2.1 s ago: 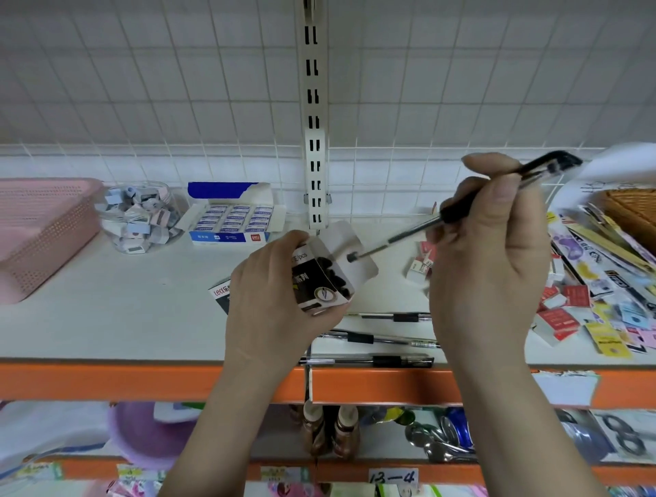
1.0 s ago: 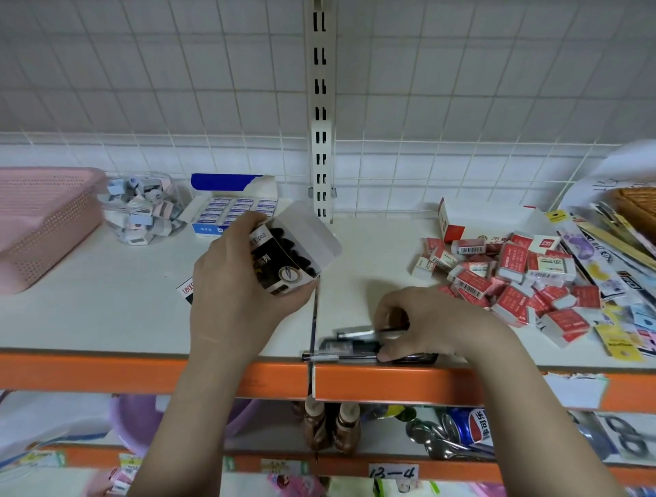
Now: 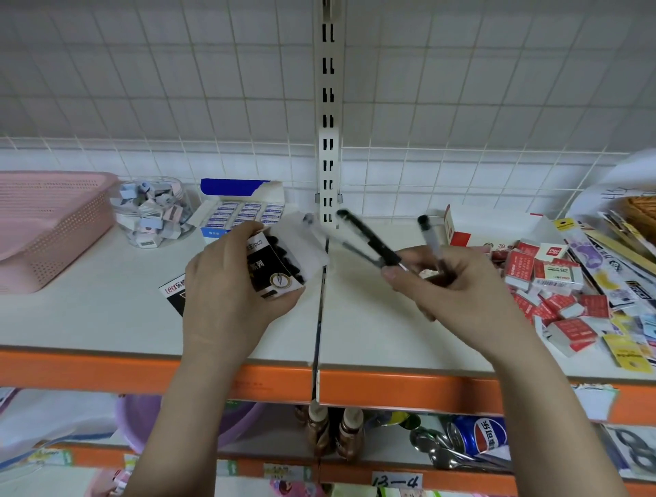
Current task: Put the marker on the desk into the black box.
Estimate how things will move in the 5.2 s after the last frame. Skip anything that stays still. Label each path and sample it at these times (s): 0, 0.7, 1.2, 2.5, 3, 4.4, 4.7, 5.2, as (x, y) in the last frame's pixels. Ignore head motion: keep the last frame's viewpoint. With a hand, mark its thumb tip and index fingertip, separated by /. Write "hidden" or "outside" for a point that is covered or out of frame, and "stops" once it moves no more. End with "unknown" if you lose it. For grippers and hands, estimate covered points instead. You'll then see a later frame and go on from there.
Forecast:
black pen box: (264, 266) (281, 280) (320, 283) (339, 287) (341, 271) (300, 266) (314, 280) (339, 268)
black gel pen: (387, 253) (407, 228) (360, 214) (424, 210) (365, 217) hidden hidden hidden
black gel pen: (437, 254) (466, 240) (378, 256) (436, 245) (435, 236) (369, 278) (390, 259) (353, 210)
left hand: (306, 282)/(261, 224) (319, 303)/(288, 240) (361, 302)/(335, 237) (378, 308)/(345, 232) (379, 290)/(339, 228) (336, 290)/(314, 223) (342, 303)/(327, 234) (373, 298)/(331, 219)
right hand: (384, 267)/(385, 276) (397, 248)/(393, 240) (334, 247)/(333, 238) (382, 206)/(408, 199) (383, 193)/(393, 186) (363, 279)/(327, 250) (382, 260)/(374, 252) (377, 218)/(368, 187)

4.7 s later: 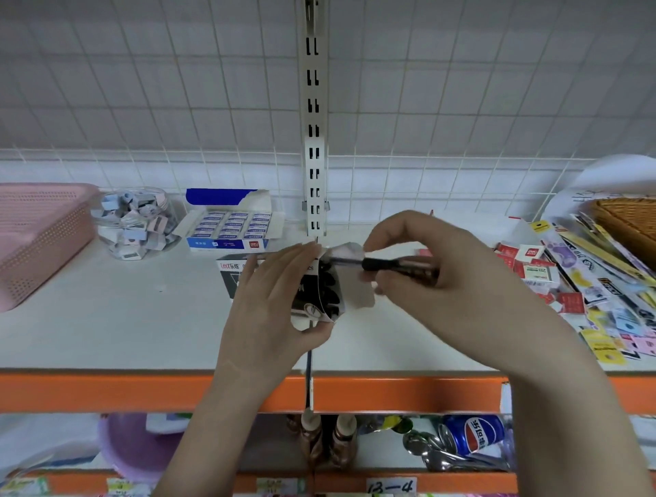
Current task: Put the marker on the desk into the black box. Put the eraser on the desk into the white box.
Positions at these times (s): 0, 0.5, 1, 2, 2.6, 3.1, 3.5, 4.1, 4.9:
black pen box: (305, 287) (331, 275) (342, 282) (375, 237) (396, 224) stops
black gel pen: (381, 264) (343, 218) hidden hidden hidden hidden hidden hidden hidden
red and white eraser: hidden hidden hidden hidden hidden hidden (542, 206) (475, 208) (444, 221)
red and white eraser: hidden hidden hidden hidden hidden hidden (457, 243) (435, 222) (429, 213)
left hand: (334, 309)/(317, 241) (365, 302)/(321, 227) (373, 307)/(327, 225) (352, 255)/(393, 231) (436, 240)/(452, 240) (458, 309)/(487, 287) (462, 243)/(457, 250) (436, 231)/(435, 201) (437, 222)/(428, 199)
right hand: (373, 266)/(365, 258) (367, 225)/(357, 195) (374, 233)/(366, 225) (522, 262)/(510, 258) (493, 285)/(476, 243) (507, 259)/(519, 247) (521, 197)/(526, 199) (476, 212)/(462, 199) (468, 215)/(463, 217)

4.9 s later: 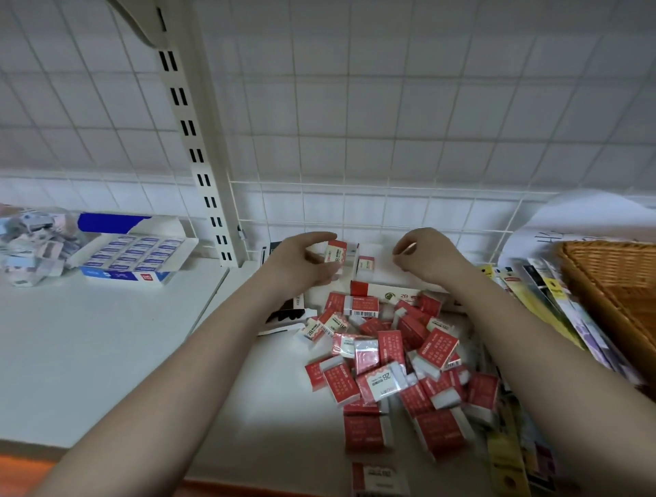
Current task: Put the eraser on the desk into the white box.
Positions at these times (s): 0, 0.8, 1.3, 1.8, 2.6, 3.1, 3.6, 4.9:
red and white eraser: (335, 253) (367, 262) hidden hidden hidden hidden hidden hidden
red and white eraser: hidden (446, 287) (450, 261) (400, 273) (367, 269) hidden hidden hidden
red and white eraser: hidden hidden hidden hidden (314, 331) (309, 327) (320, 294) (355, 271)
left hand: (340, 266)/(339, 236) (371, 264)/(353, 255) (366, 287)/(365, 281) (370, 365)/(383, 329) (329, 340)/(324, 316) (315, 336)/(313, 312) (316, 306)/(316, 281) (372, 276)/(344, 284)
right hand: (395, 255)/(392, 256) (444, 284)/(445, 278) (437, 263)/(442, 254) (413, 280)/(400, 255) (360, 275)/(363, 276) (360, 291)/(357, 286) (383, 283)/(389, 286) (418, 343)/(409, 316)

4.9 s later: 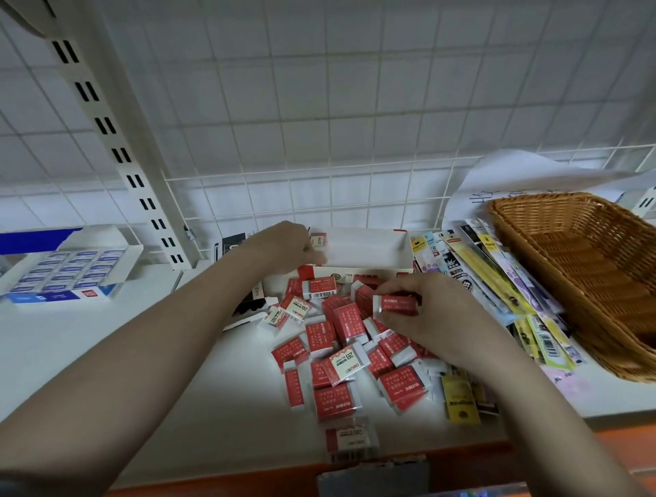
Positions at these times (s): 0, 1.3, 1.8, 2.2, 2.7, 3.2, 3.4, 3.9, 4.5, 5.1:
red and white eraser: (396, 304) (354, 263) (346, 250) (334, 255) (330, 248) stops
red and white eraser: (296, 306) (287, 306) (272, 294) (256, 289) (244, 289) (306, 245) (314, 236) (330, 247) hidden hidden
red and white eraser: hidden hidden hidden hidden hidden (364, 293) (367, 295) (403, 283) (410, 283) (393, 262)
red and white eraser: hidden (321, 288) (321, 288) (321, 288) (321, 288) (321, 288) (321, 288) (321, 288) (321, 288) (310, 281)
left hand: (327, 256)/(302, 268) (289, 308)/(286, 291) (280, 296)/(267, 294) (262, 302)/(255, 266) (258, 281)/(241, 282) (309, 257)/(309, 237) (328, 243)/(311, 230) (335, 257)/(336, 241) (330, 253)/(329, 254) (312, 284)/(312, 271)
right hand: (373, 310)/(363, 287) (344, 281)/(353, 255) (348, 248)/(341, 239) (336, 243)/(339, 242) (337, 260)/(335, 252) (350, 304)/(356, 293) (365, 295)/(360, 293) (399, 286)/(397, 283) (404, 293)/(402, 276) (393, 277)/(387, 260)

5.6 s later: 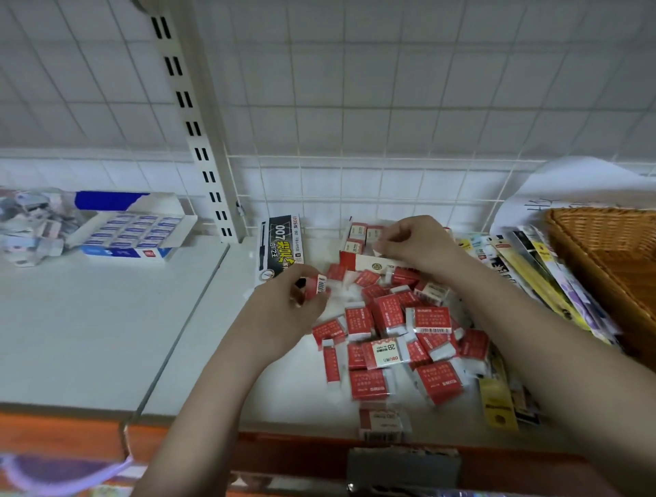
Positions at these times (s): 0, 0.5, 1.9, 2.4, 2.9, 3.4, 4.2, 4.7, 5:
red and white eraser: (317, 286) (299, 294) (375, 239) (376, 240) (368, 250) stops
red and white eraser: hidden hidden (463, 303) (461, 291) (456, 259) (416, 240) (387, 244) stops
red and white eraser: (317, 296) (317, 296) (317, 296) (317, 296) (317, 296) (324, 296) (306, 292) (316, 282) (347, 244)
left hand: (329, 290)/(327, 275) (323, 300)/(306, 283) (378, 237)/(386, 228) (389, 245)/(387, 247) (363, 244)/(355, 245) (328, 288)/(322, 283) (310, 271)/(317, 277) (310, 274)/(321, 264) (340, 230)/(348, 220)
right hand: (373, 244)/(377, 246) (366, 251)/(366, 252) (435, 302)/(435, 270) (447, 295)/(454, 275) (456, 277)/(461, 263) (408, 249)/(412, 243) (382, 251)/(389, 244) (400, 235)/(393, 235) (408, 296)/(413, 298)

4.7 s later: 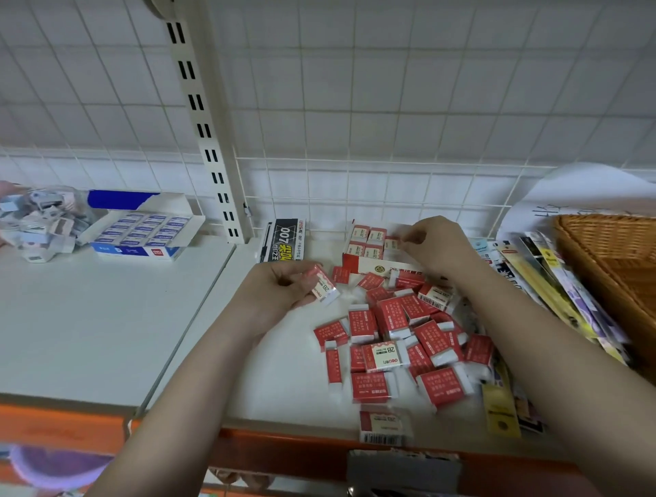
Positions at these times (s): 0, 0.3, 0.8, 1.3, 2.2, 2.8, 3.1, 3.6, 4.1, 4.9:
red and white eraser: (321, 284) (353, 246) (392, 236) (394, 238) (393, 240) (393, 240) (393, 240) (393, 240) (393, 240) hidden
red and white eraser: hidden hidden (431, 338) (436, 330) (437, 252) (411, 220) (402, 241) (396, 256) (390, 255) hidden
red and white eraser: (340, 277) (340, 277) (340, 277) (340, 277) (330, 286) (321, 293) (315, 295) (317, 295) (325, 288) (373, 238)
left hand: (315, 276)/(326, 266) (346, 233)/(354, 222) (396, 226)/(400, 224) (389, 232)/(400, 236) (350, 289)/(333, 275) (333, 294)/(327, 287) (327, 292)/(322, 281) (326, 291)/(323, 279) (328, 277)/(325, 267) (378, 217)/(384, 225)
right hand: (406, 239)/(399, 239) (412, 300)/(418, 302) (414, 341)/(426, 306) (430, 329)/(433, 313) (423, 249)/(434, 242) (390, 226)/(389, 215) (393, 233)/(400, 245) (394, 259)/(403, 262) (386, 258)/(391, 256) (435, 297)/(437, 289)

